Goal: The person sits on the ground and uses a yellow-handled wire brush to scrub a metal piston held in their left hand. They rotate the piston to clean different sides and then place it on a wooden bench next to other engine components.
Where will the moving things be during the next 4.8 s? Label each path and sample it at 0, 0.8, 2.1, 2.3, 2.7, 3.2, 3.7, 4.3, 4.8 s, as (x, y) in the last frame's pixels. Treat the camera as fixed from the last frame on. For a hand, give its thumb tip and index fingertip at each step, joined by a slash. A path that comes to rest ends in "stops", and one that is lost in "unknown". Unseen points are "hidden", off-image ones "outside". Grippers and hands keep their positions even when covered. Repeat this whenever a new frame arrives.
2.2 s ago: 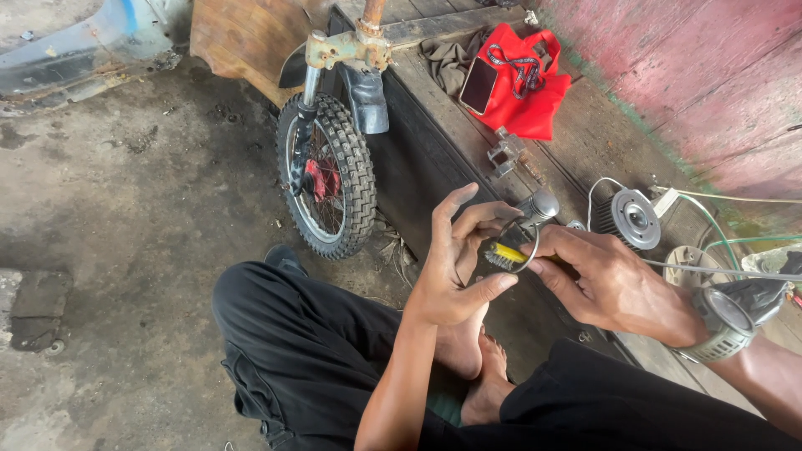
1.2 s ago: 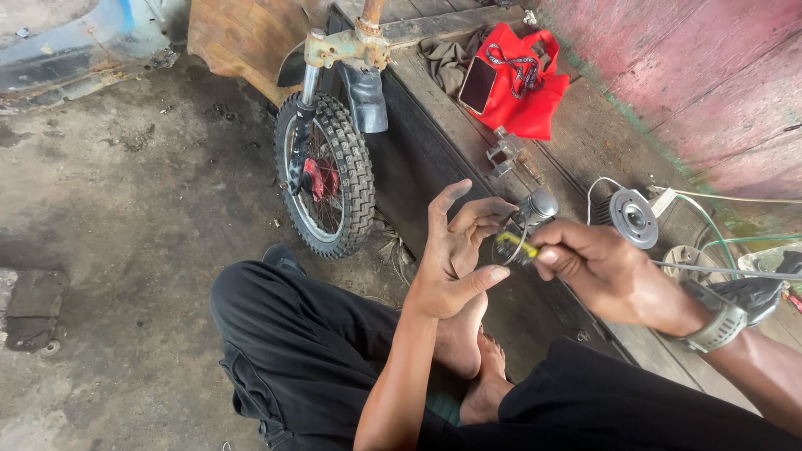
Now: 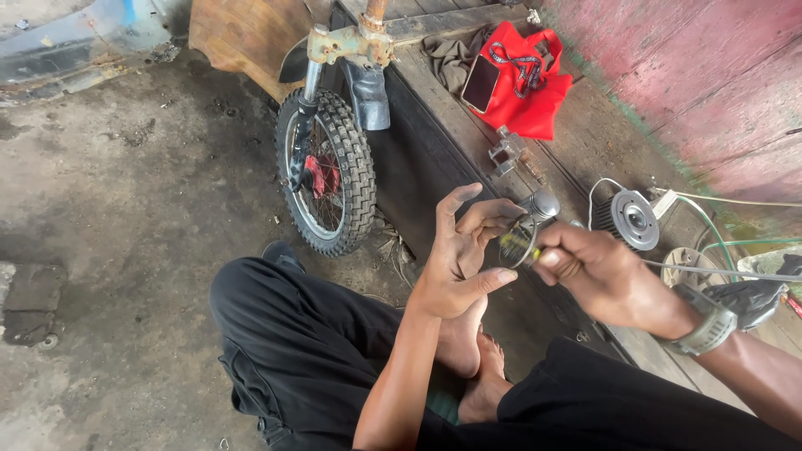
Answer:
yellow-handled wire brush: (528, 251) (527, 255) (522, 259) (524, 256) (513, 256) (522, 231) (513, 254) (529, 233) (516, 254)
left hand: (512, 275)/(480, 191) (508, 275)/(477, 197) (506, 283)/(473, 201) (504, 278)/(473, 201) (504, 276)/(475, 192) (517, 280)/(470, 191) (509, 277)/(469, 192) (513, 276)/(468, 192) (519, 279)/(459, 184)
right hand: (542, 254)/(545, 274) (540, 260)/(543, 278) (541, 267)/(533, 273) (538, 257)/(538, 284) (536, 266)/(526, 256) (535, 231)/(551, 241) (532, 261)/(528, 255) (537, 240)/(542, 227) (532, 257)/(515, 250)

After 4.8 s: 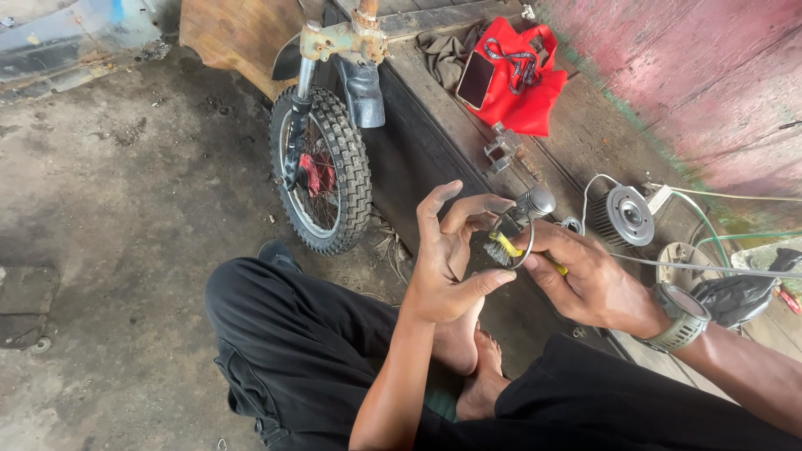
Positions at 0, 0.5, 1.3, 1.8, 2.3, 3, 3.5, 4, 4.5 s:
yellow-handled wire brush: (514, 251) (516, 243) (520, 232) (518, 232) (529, 227) stops
left hand: (517, 275)/(456, 181) (518, 278)/(456, 180) (518, 277)/(460, 186) (524, 271)/(466, 185) (527, 268)/(490, 188) (530, 266)/(501, 200) (534, 266)/(504, 206) stops
right hand: (530, 253)/(513, 246) (529, 251)/(521, 246) (532, 245)/(543, 238) (531, 242)/(540, 241) (542, 241)/(542, 223) (546, 238)/(547, 224) (543, 237)/(543, 224) (536, 241)/(541, 235) (542, 237)/(541, 220)

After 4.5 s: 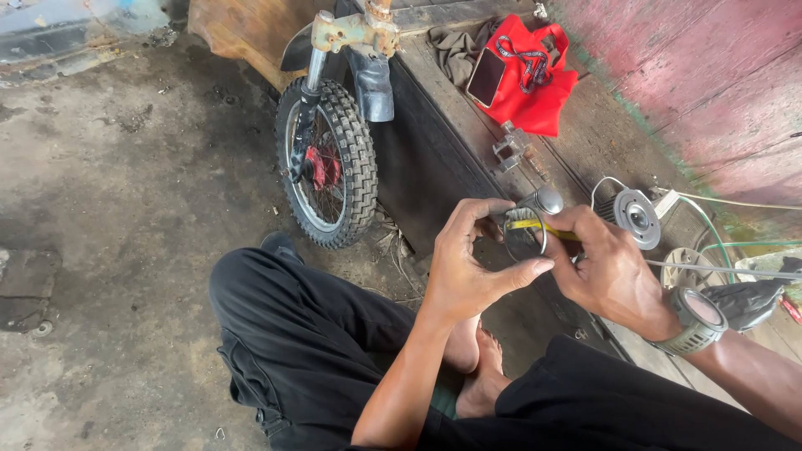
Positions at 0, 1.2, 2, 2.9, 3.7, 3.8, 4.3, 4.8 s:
yellow-handled wire brush: (538, 224) (531, 238) (527, 251) (549, 264) (562, 270) (562, 272) (567, 263) (569, 262)
thin metal piston ring: (524, 233) (531, 238) (535, 245) (554, 257) (574, 268) (573, 265) (575, 257) (572, 258)
left hand: (546, 263)/(513, 210) (546, 276)/(536, 215) (553, 276)/(539, 216) (569, 287)/(552, 226) (582, 297)/(576, 239) (583, 295)/(574, 234) (587, 286)/(576, 225) (581, 290)/(571, 226)
right hand: (553, 239)/(553, 222) (539, 253)/(544, 241) (542, 263)/(543, 259) (561, 274)/(565, 272) (575, 281)/(576, 276) (574, 285)/(576, 280) (582, 273)/(583, 271) (585, 267)/(575, 268)

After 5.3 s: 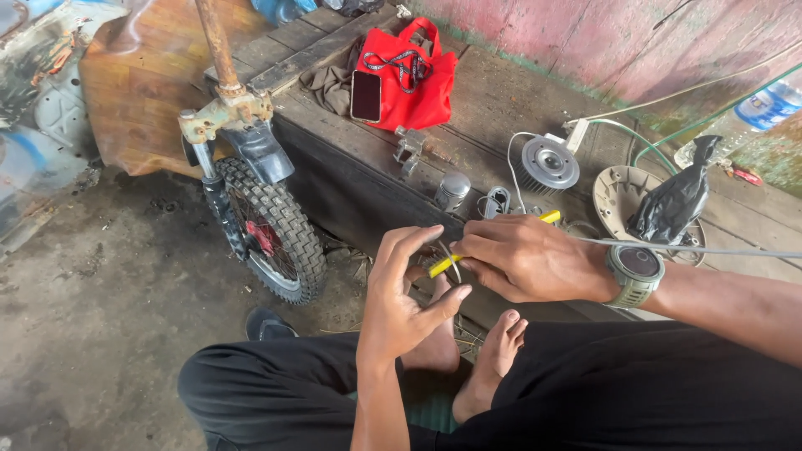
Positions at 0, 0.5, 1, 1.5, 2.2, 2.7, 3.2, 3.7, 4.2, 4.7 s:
yellow-handled wire brush: (450, 261) (462, 253) (466, 265) (440, 267) (453, 260) (460, 252) (453, 252) (454, 268) (452, 274) (448, 275)
thin metal piston ring: (447, 263) (459, 260) (461, 271) (433, 276) (445, 267) (450, 261) (446, 258) (451, 273) (453, 284) (439, 284)
left hand: (468, 287)/(438, 226) (481, 288)/(444, 224) (480, 297)/(447, 237) (457, 301)/(418, 249) (470, 296)/(419, 231) (474, 294)/(422, 228) (470, 292)/(437, 233) (464, 301)/(446, 245) (464, 318)/(450, 258) (454, 315)/(439, 255)
right hand: (467, 260)/(463, 262) (475, 261)/(473, 251) (483, 269)/(485, 268) (458, 269)/(462, 261) (474, 263)/(474, 254) (478, 261)/(477, 251) (463, 259)/(476, 260) (469, 277)/(480, 277) (466, 282)/(477, 282) (464, 285)/(471, 284)

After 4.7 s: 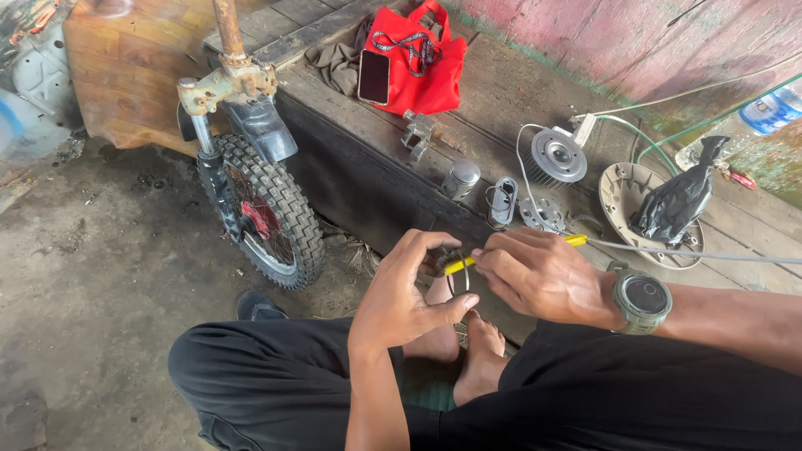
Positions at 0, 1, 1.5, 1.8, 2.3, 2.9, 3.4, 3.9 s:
yellow-handled wire brush: (467, 262) (465, 263) (473, 241) (473, 245) (456, 269) (448, 275) (454, 261) (465, 244)
thin metal piston ring: (459, 271) (460, 270) (462, 257) (463, 258) (454, 278) (439, 284) (446, 267) (467, 256)
left hand: (474, 304)/(460, 241) (475, 302)/(458, 240) (479, 292)/(457, 230) (482, 294)/(459, 231) (468, 312)/(453, 247) (452, 317)/(439, 254) (463, 299)/(450, 239) (480, 297)/(457, 224)
right hand: (485, 273)/(490, 273) (480, 270)/(485, 272) (488, 249)/(499, 251) (487, 252)/(497, 255) (478, 273)/(480, 275) (469, 287)/(474, 286) (476, 269)/(482, 273) (487, 251)/(489, 254)

